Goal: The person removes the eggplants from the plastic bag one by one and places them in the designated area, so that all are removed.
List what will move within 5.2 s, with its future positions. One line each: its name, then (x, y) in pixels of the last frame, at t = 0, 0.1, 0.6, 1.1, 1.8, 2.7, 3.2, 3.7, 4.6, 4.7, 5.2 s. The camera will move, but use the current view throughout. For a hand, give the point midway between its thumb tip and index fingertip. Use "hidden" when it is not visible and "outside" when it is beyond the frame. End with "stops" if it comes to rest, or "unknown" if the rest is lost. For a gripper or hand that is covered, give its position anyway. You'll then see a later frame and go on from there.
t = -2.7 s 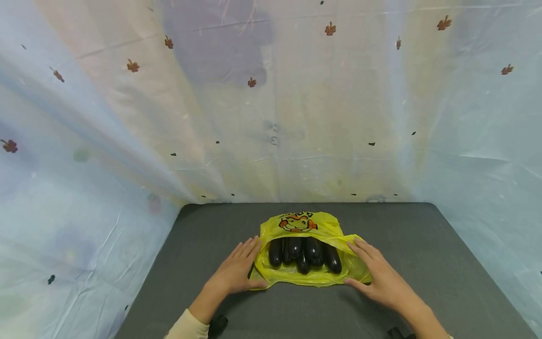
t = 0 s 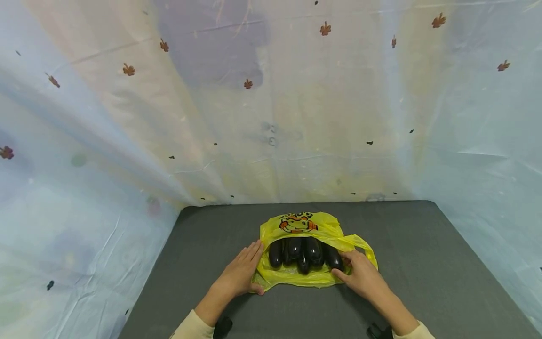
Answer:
dark purple eggplant: (334, 258) (334, 258) (338, 257) (343, 258) (351, 259) (361, 255) (368, 241) (368, 236) (365, 242) (364, 243) (358, 245)
right hand: (332, 265) (332, 265) (338, 265) (347, 266) (361, 265) (377, 261) (381, 252) (378, 247) (371, 252) (369, 254) (362, 258)

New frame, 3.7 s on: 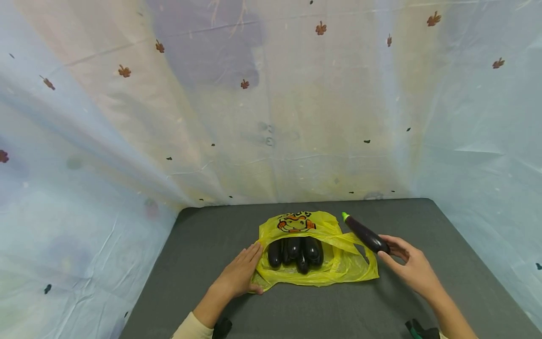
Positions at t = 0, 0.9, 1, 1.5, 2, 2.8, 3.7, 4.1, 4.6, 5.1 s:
dark purple eggplant: (366, 234) (363, 240) (362, 242) (356, 244) stops
right hand: (376, 246) (369, 251) (367, 252) (361, 256) (359, 254) (362, 250) (346, 249) (335, 250) (321, 252) (312, 253)

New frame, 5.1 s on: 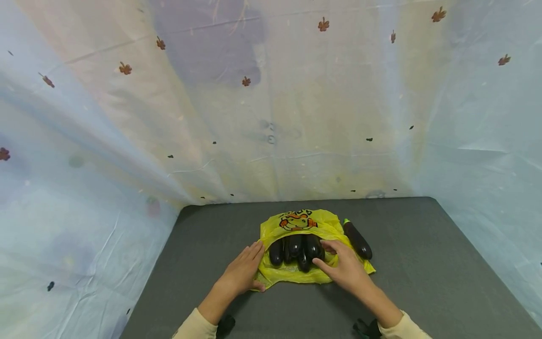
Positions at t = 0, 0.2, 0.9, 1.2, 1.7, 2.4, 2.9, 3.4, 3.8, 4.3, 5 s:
dark purple eggplant: (313, 246) (313, 246) (313, 246) (312, 246) (313, 245) (315, 245) (318, 246) (322, 247) (326, 247) (331, 250) (337, 253)
right hand: (313, 252) (313, 251) (310, 249) (310, 249) (310, 249) (314, 250) (318, 250) (324, 251) (329, 253) (336, 255) (347, 260)

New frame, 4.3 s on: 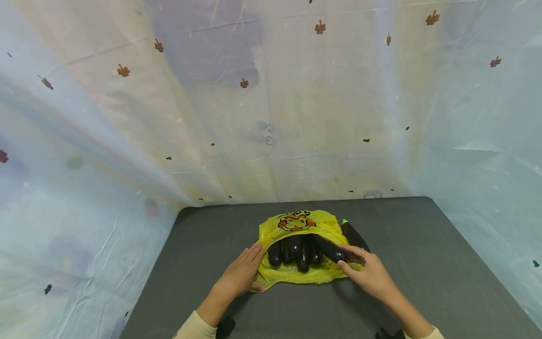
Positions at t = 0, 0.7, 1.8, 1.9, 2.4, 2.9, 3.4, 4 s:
dark purple eggplant: (329, 250) (335, 253) (344, 249) (345, 247) (352, 241) (361, 234) (370, 232) (370, 234)
right hand: (335, 255) (346, 260) (357, 256) (358, 256) (364, 251) (372, 245) (378, 242) (377, 242)

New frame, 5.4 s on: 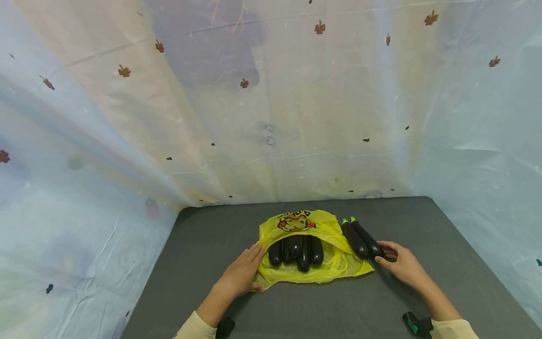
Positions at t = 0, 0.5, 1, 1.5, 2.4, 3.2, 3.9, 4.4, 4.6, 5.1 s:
right hand: (374, 252) (374, 253) (375, 249) (371, 243) (339, 247) (314, 250) (300, 250) (294, 249) stops

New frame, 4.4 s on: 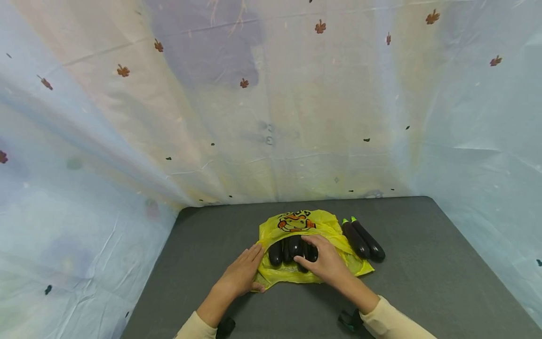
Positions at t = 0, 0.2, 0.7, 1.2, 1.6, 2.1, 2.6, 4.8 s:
dark purple eggplant: (296, 246) (296, 246) (295, 245) (295, 245) (297, 245) (301, 246) (305, 247) (323, 253)
right hand: (294, 249) (293, 248) (291, 248) (292, 247) (295, 247) (299, 249) (304, 251) (335, 259)

